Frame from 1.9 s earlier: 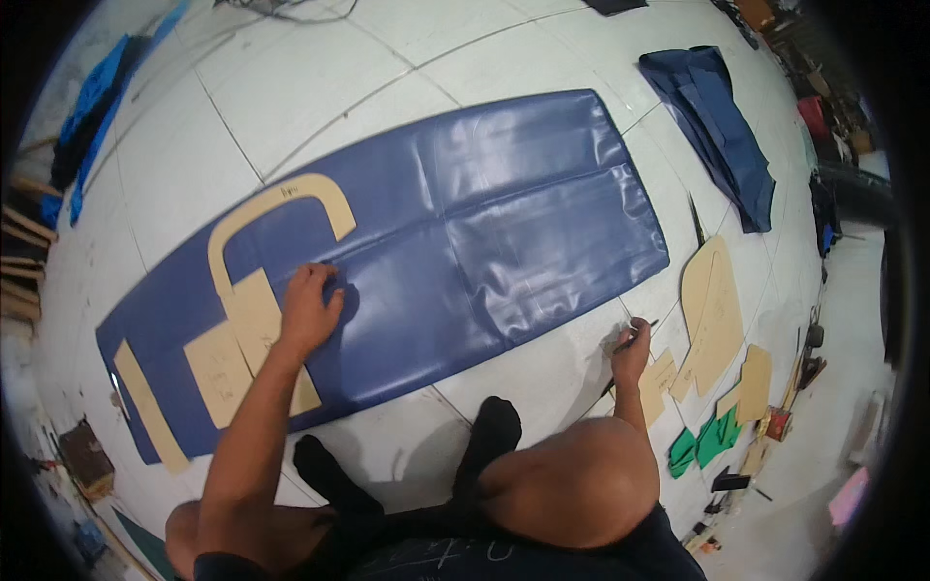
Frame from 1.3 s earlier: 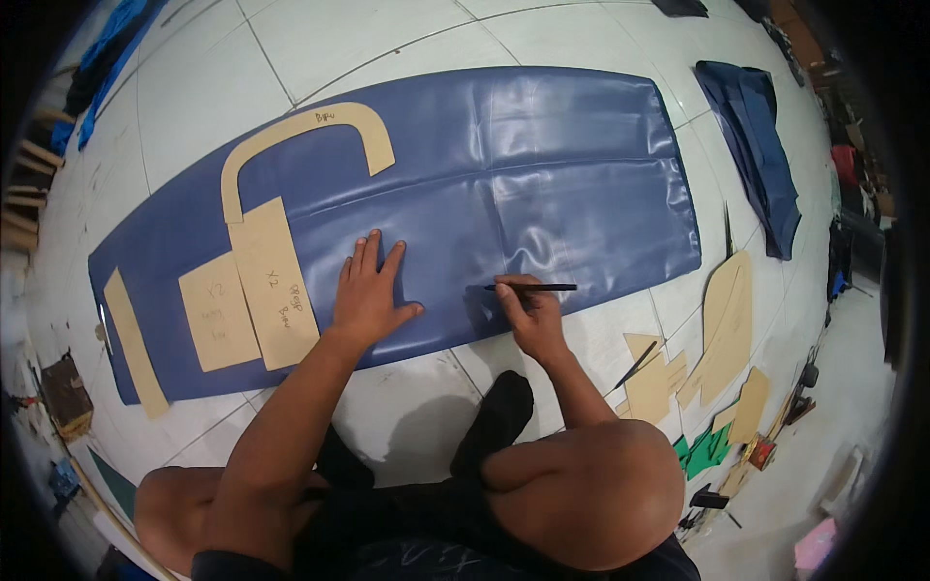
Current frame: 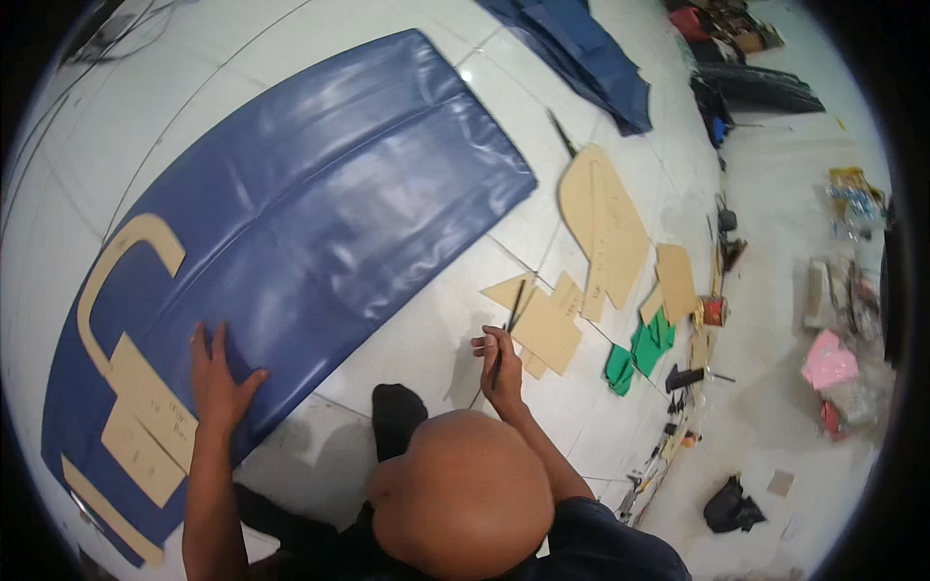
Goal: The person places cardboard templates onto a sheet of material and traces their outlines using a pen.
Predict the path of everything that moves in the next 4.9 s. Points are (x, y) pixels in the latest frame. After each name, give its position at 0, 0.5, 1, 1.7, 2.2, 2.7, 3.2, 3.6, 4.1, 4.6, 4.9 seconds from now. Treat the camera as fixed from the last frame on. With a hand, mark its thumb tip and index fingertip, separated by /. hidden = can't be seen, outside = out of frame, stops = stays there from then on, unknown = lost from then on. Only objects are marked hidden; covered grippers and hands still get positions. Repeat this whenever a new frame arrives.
black pen: (500, 357) (602, 316) (605, 316) (656, 262) (405, 313) (386, 333) (378, 336) (389, 378) (365, 401) stops
long curved cardboard template with a rounded tip: (599, 240) (615, 237) (613, 243) (604, 185) (276, 240) (256, 253) (252, 256) (252, 256) (262, 257) (270, 252) (270, 254)
U-shaped cardboard template: (112, 254) (112, 254) (112, 254) (112, 254) (104, 283) stops
left hand: (260, 379)/(217, 325) (264, 373)/(227, 320) (200, 305)/(168, 271) (212, 284)/(184, 254) (201, 273)/(176, 250) (225, 231)/(200, 198) (223, 236)/(197, 203) (226, 256)/(185, 199) (226, 255)/(184, 198) unknown
right hand: (484, 340)/(480, 335) (587, 307)/(603, 301) (597, 304)/(613, 309) (643, 220)/(638, 205) (373, 307)/(377, 297) (359, 331)/(366, 311) (354, 342)/(358, 311) (366, 386)/(361, 369) (352, 399)/(346, 385) (352, 403)/(347, 388) (355, 406)/(347, 389)

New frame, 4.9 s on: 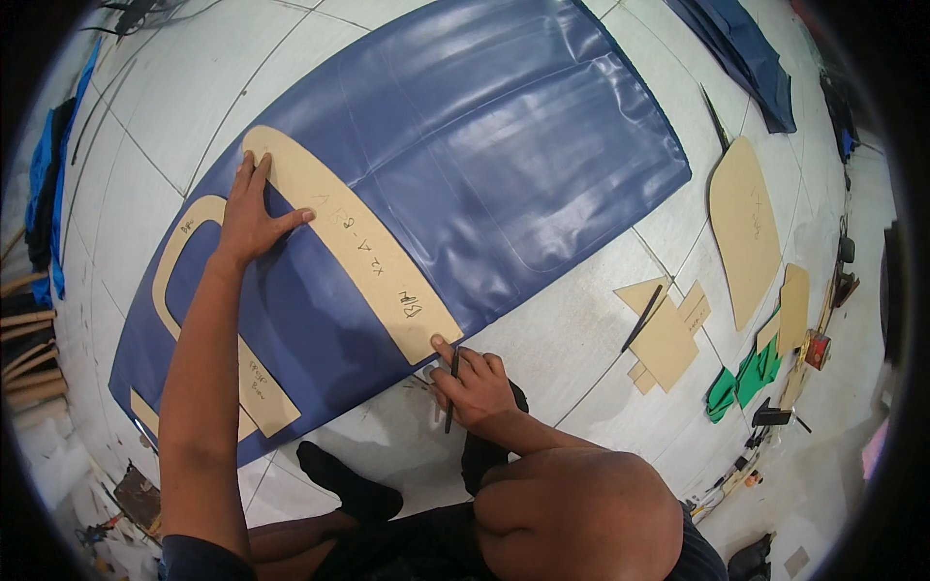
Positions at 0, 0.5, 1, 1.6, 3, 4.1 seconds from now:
black pen: (452, 389) (454, 387) (457, 382) (478, 374) (321, 173) (324, 194)
long curved cardboard template with a rounded tip: (359, 240) (360, 236) (356, 231) (366, 219) (370, 224) (371, 225)
right hand: (443, 391)/(438, 373) (444, 388)/(440, 372) (441, 385)/(442, 370) (470, 373)/(467, 358) (300, 189)/(304, 174) (314, 205)/(311, 195)

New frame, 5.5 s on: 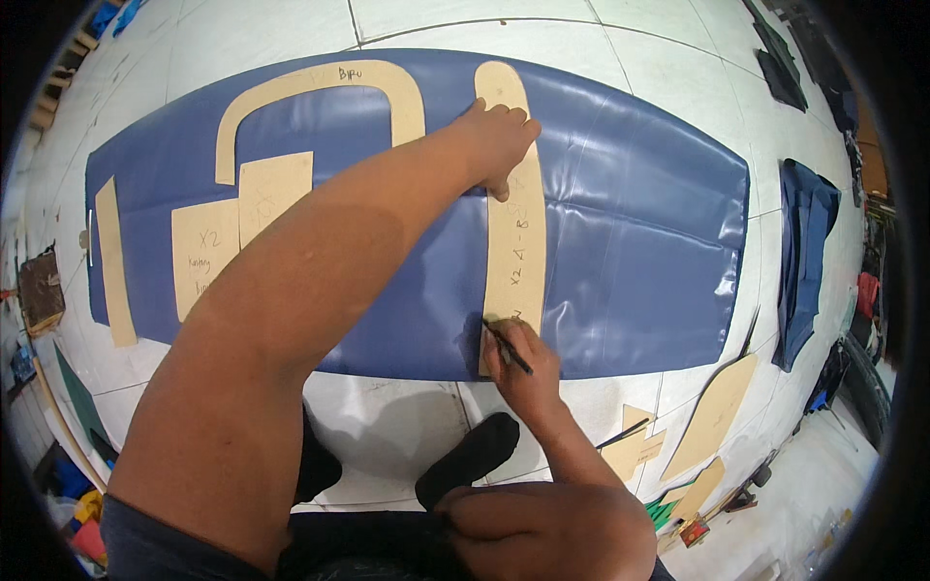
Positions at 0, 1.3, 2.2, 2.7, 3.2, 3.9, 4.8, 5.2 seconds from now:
black pen: (507, 346) (510, 377) (487, 384) (485, 381) (526, 387) (552, 380) (608, 398) (587, 391)
long curved cardboard template with a rounded tip: (516, 218) (516, 214) (511, 219) (507, 215) (509, 216) (511, 217) (467, 186) (436, 177)
left hand: (494, 195)/(523, 134) (499, 187)/(518, 139) (490, 184)/(514, 135) (481, 340)/(499, 301) (473, 342)/(499, 299) (476, 342)/(501, 299) (448, 306)/(459, 260) (410, 286)/(384, 224)
right hand: (491, 335)/(496, 323) (490, 375)/(495, 365) (497, 388)/(503, 351) (492, 386)/(501, 349) (505, 380)/(501, 370) (533, 371)/(532, 371) (600, 382)/(594, 370) (580, 378)/(577, 365)

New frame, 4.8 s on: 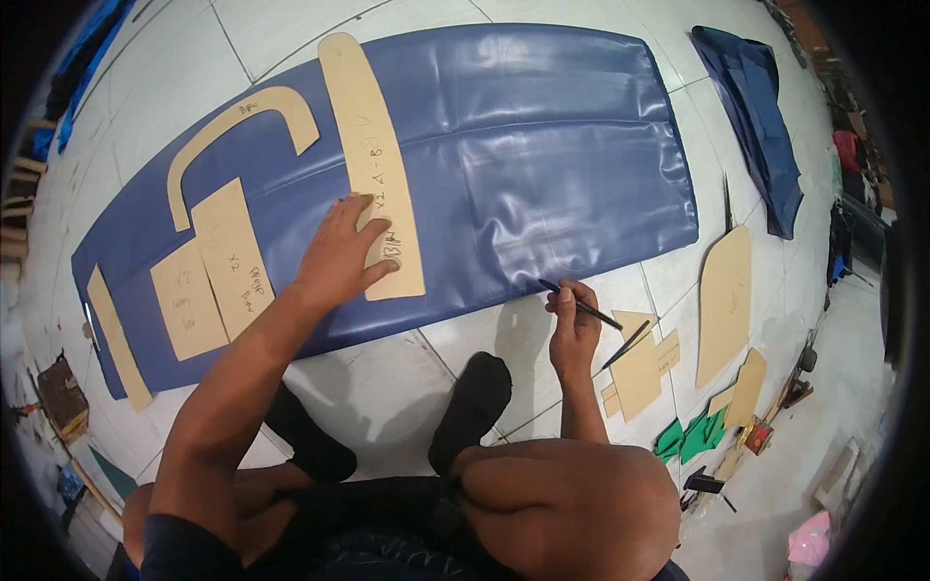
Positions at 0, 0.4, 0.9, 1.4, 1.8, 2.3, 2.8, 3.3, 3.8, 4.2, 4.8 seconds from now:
black pen: (581, 305) (559, 307) (557, 303) (548, 300) (533, 298) (624, 282) (642, 262) (692, 191) (614, 287) (393, 219) (361, 163)
long curved cardboard template with a rounded tip: (376, 163) (352, 167) (329, 156) (308, 164) (441, 188) (576, 164) (602, 155) stops
U-shaped cardboard template: (224, 121) (224, 121) (224, 121) (224, 121) (224, 121) (224, 121) (224, 121) (217, 126) (236, 128) (264, 113) (273, 106)
left hand: (390, 268)/(385, 224) (354, 263)/(315, 218) (310, 241)/(307, 227) (303, 229)/(301, 214) (441, 284)/(436, 264) (367, 244)/(357, 222) (179, 237)/(178, 203) (191, 187)/(189, 152) (302, 155)/(299, 109) (338, 141)/(337, 100) (351, 134)/(341, 90)
right hand: (565, 290)/(558, 283) (544, 295)/(540, 285) (542, 290)/(538, 279) (531, 284)/(529, 280) (495, 292)/(514, 283) (611, 259)/(615, 265) (630, 243)/(634, 248) (673, 169)/(683, 157) (568, 266)/(575, 231) (361, 226)/(373, 207) (349, 170)/(352, 156)

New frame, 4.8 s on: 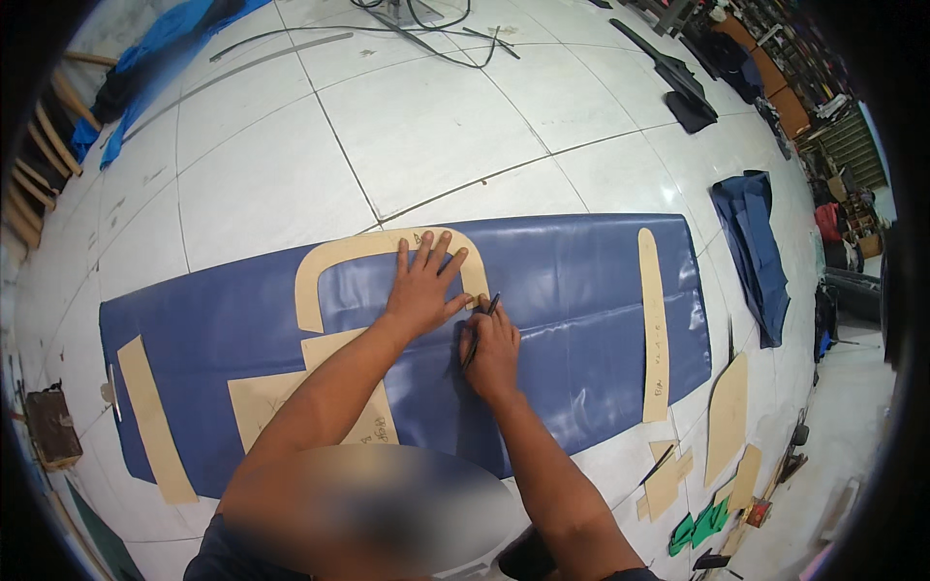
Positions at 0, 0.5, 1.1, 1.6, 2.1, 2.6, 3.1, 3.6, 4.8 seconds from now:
black pen: (481, 328) (477, 332) (394, 470) (490, 454) (507, 451) (499, 451) (578, 449) (504, 471) (507, 474)
long rectangular cardboard template: (366, 411) (366, 411) (359, 414) (463, 386) (477, 382) (469, 380) (476, 381) stops
right hand: (468, 332)/(474, 320) (464, 332)/(471, 322) (390, 484)/(386, 463) (470, 457)/(479, 437) (495, 452)/(497, 432) (488, 452)/(489, 430) (562, 440)/(569, 426) (486, 466)/(496, 453) (492, 469)/(498, 454)

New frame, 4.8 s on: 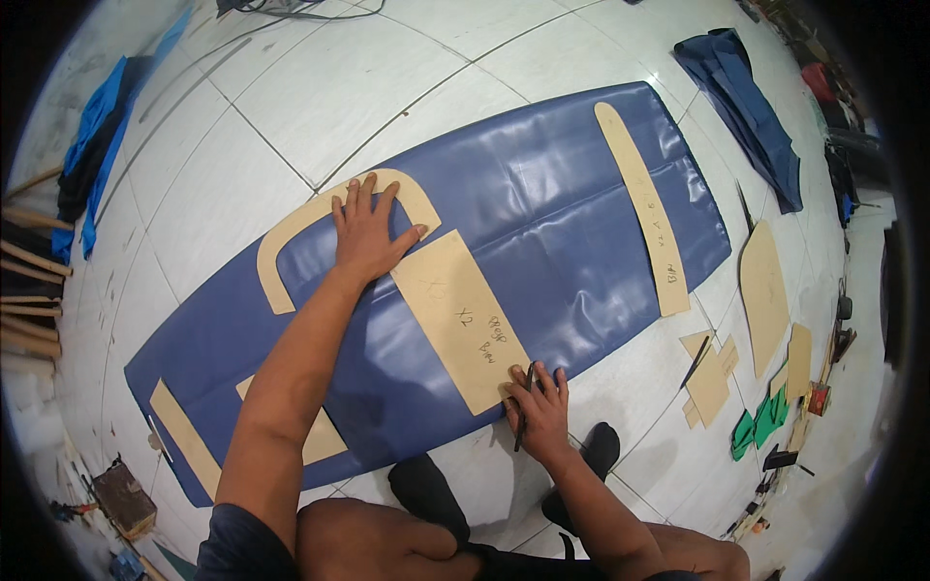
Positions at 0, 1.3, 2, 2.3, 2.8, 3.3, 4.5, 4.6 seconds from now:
black pen: (525, 407) (617, 358) (393, 240) (396, 245) (403, 246) (403, 242) (392, 248) (390, 246)
U-shaped cardboard template: (324, 205) (328, 202) (340, 205) (343, 209) stops
long rectangular cardboard template: (462, 320) (586, 296) (616, 283) stops
left hand: (422, 231)/(393, 184) (271, 265)/(257, 248) (286, 272)/(276, 248) (286, 277)/(277, 254) (308, 264)/(295, 236) (373, 247)/(353, 209) (364, 249)/(343, 213) (365, 248)/(344, 212)
right hand: (508, 404)/(509, 387) (592, 357)/(611, 336) (382, 246)/(381, 225) (378, 252)/(386, 230) (383, 252)/(392, 232) (384, 253)/(394, 234) (374, 254)/(385, 233) (373, 252)/(382, 232)

